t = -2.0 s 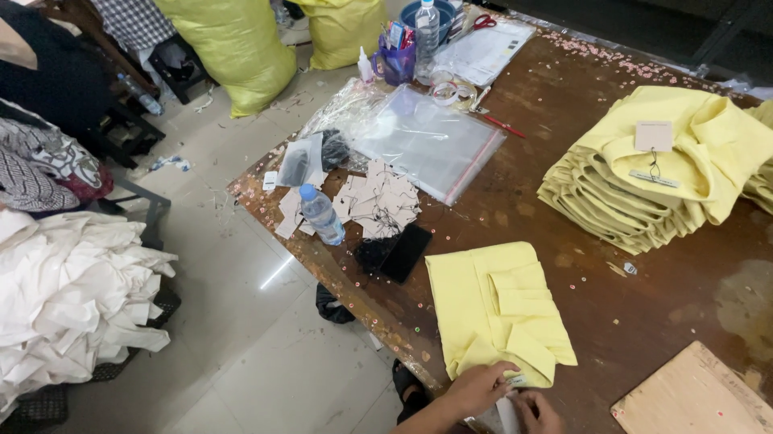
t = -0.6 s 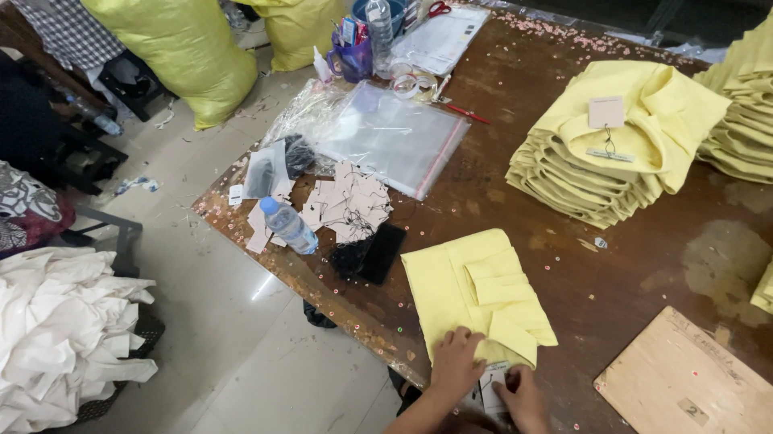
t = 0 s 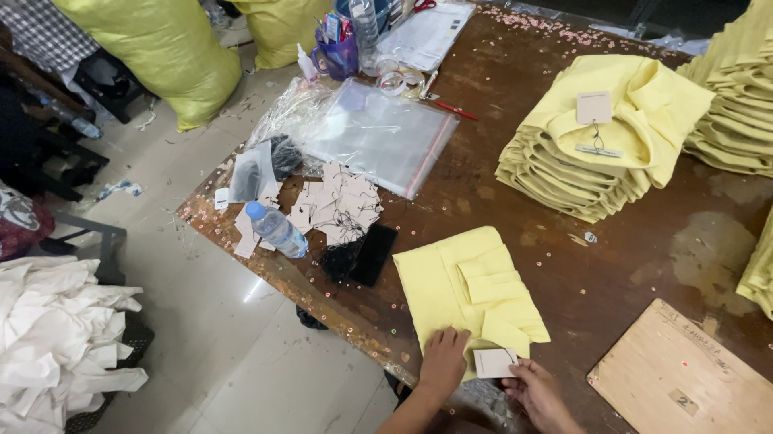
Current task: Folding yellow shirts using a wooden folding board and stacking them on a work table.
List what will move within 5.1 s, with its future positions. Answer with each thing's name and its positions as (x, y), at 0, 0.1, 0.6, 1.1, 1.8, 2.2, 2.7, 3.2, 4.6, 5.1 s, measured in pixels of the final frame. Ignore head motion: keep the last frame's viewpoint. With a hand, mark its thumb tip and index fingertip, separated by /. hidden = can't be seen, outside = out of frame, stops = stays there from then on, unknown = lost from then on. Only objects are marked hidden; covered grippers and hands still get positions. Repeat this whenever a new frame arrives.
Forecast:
yellow collared shirt with tag: (469, 299) (468, 300) (471, 300) (475, 263) (482, 296) (486, 336) (534, 357) (617, 375) (666, 292) (670, 293)
left hand: (459, 358)/(468, 336) (463, 353)/(468, 335) (469, 377)/(473, 347) (443, 324)/(459, 304) (457, 349)/(458, 323) (455, 359)/(427, 347) (495, 369)/(486, 340) (579, 375)/(572, 351) (630, 290)/(619, 268) (637, 290)/(636, 265)
right hand: (511, 368)/(510, 367) (507, 369)/(505, 368) (488, 351)/(488, 355) (506, 329)/(506, 297) (507, 367)/(514, 336) (527, 350)/(540, 351) (578, 388)/(579, 381) (672, 399)/(672, 389) (714, 322)/(712, 317) (717, 322)/(715, 316)

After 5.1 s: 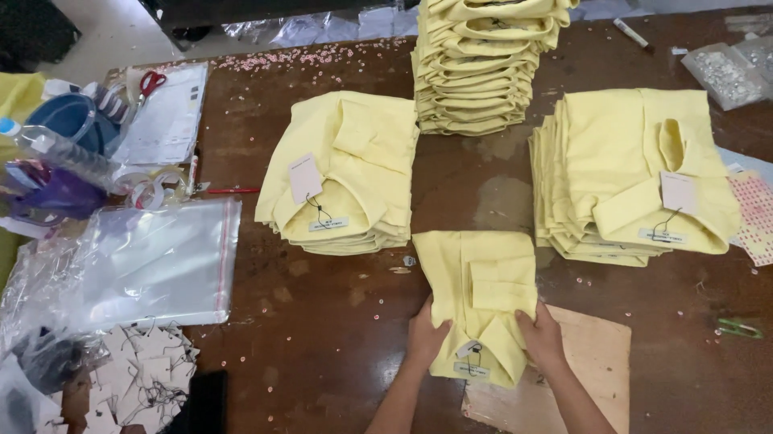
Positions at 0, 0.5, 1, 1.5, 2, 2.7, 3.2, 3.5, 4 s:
yellow collared shirt with tag: (477, 304) (475, 306) (475, 283) (471, 269) (457, 351) (607, 373) (649, 383) (678, 364) (681, 360)
left hand: (448, 321)/(440, 291) (448, 323)/(433, 298) (452, 295)/(432, 271) (445, 279)/(423, 262) (427, 375)/(411, 356) (587, 431)/(590, 399) outside/(586, 408) outside/(558, 433) outside
right hand: (521, 312)/(521, 301) (518, 313)/(518, 304) (517, 286)/(522, 282) (505, 271)/(511, 276) (496, 368)/(501, 371) (684, 401)/(683, 399) (587, 423)/(604, 393) (618, 403)/(631, 377) outside

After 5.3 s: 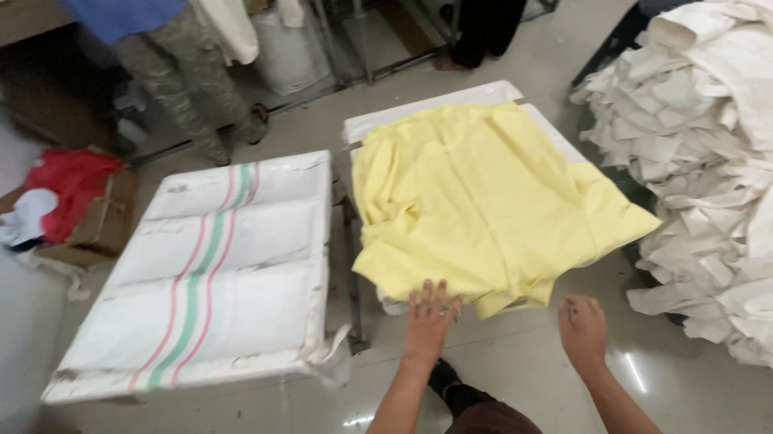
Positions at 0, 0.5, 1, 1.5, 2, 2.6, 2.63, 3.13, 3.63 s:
yellow long-sleeved shirt: (489, 205) (490, 199) (469, 197) outside outside outside outside outside outside
left hand: (433, 328)/(460, 298) (428, 305)/(447, 291) (379, 282)/(384, 297) outside outside outside outside outside outside
right hand: (562, 305)/(564, 298) (596, 255)/(580, 255) (624, 187)/(614, 180) (305, 394)/(306, 387) outside unknown

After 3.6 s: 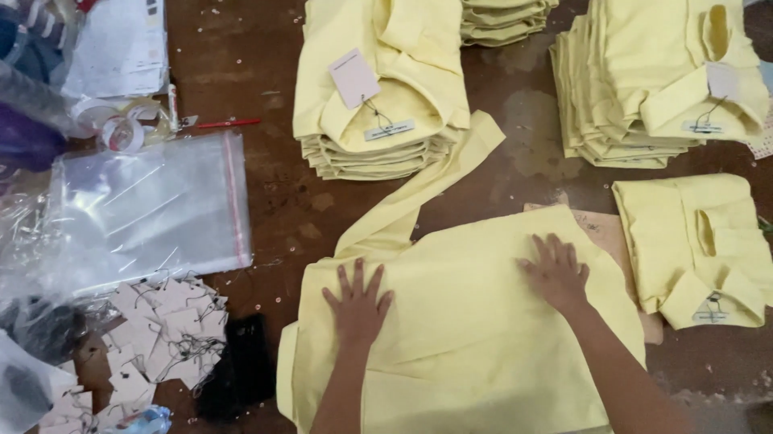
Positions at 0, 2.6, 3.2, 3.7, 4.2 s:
wooden folding board: (606, 241) (545, 275) (548, 275) (515, 295) (354, 360)
yellow long-sleeved shirt: (465, 325) (451, 347) (451, 347) (469, 315) (496, 292)
left hand: (390, 297)/(381, 269) (367, 314)/(354, 287) (364, 315)/(356, 288) (298, 371)/(297, 352) (293, 411)/(281, 389)
right hand: (530, 262)/(542, 239) (602, 286)/(613, 300) (604, 295)/(609, 305) (569, 319)/(570, 327) (416, 369)/(428, 346)

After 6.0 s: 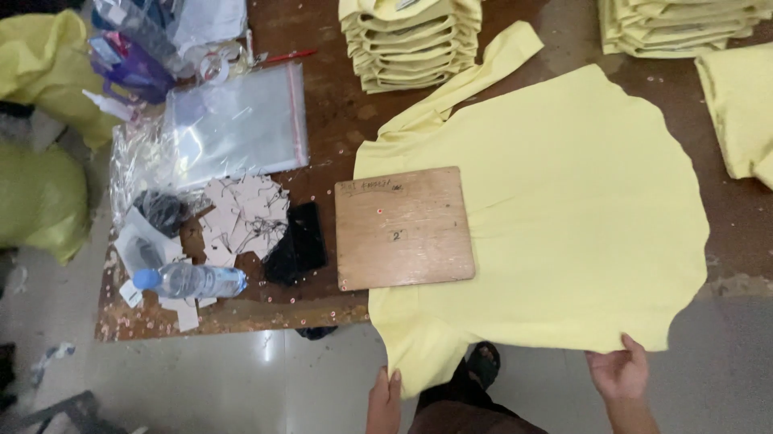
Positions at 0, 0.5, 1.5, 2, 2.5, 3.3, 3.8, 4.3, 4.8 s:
yellow long-sleeved shirt: (531, 223) (526, 191) (527, 197) (525, 197) (528, 203) (526, 218) (527, 221) (534, 227) (517, 213)
left hand: (397, 370)/(396, 367) (381, 239)/(363, 225) (454, 248)/(460, 236) (409, 247)/(405, 230) (404, 239)/(403, 231) (402, 160)/(390, 158) (392, 225)/(393, 212) (394, 231)/(393, 221) (421, 218)/(436, 224)
right hand: (619, 331)/(614, 324) (596, 254)/(605, 239) (483, 231)/(471, 208) (627, 175)/(618, 177) (645, 203)/(635, 204) (627, 147)/(615, 131) (548, 145)/(534, 133) (516, 147)/(519, 134) (453, 168)/(441, 167)

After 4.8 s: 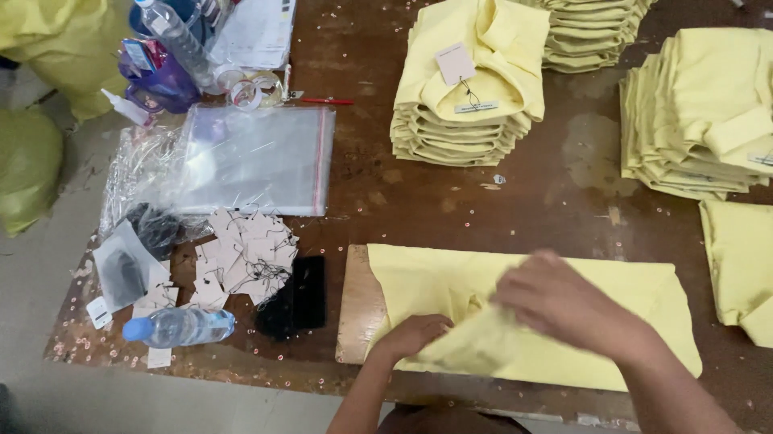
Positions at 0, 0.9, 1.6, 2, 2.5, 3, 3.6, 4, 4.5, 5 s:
wooden folding board: (360, 303) (360, 303) (360, 303) (360, 303) (360, 303) (360, 303) (360, 303) (360, 303) (359, 295) (549, 359)
yellow long-sleeved shirt: (525, 316) (524, 316) (529, 314) (536, 322) (530, 321) (503, 326) (479, 327) (428, 318) (425, 320) (484, 330)
left hand: (443, 320)/(452, 322) (480, 330)/(474, 300) (639, 348)/(643, 320) (695, 394)/(670, 350) (667, 394)/(658, 365) (606, 397)/(610, 401) (555, 379)/(550, 364) (384, 369)/(392, 362) (365, 362)/(360, 366) (499, 422)/(495, 407)
right hand: (501, 305)/(488, 300) (459, 276)/(463, 248) (677, 302)/(676, 282) (673, 299)/(666, 276) (641, 287)/(639, 285) (655, 344)/(634, 330) (532, 315)/(543, 317) (367, 307)/(365, 303) (417, 268)/(418, 256) (519, 284)/(498, 279)

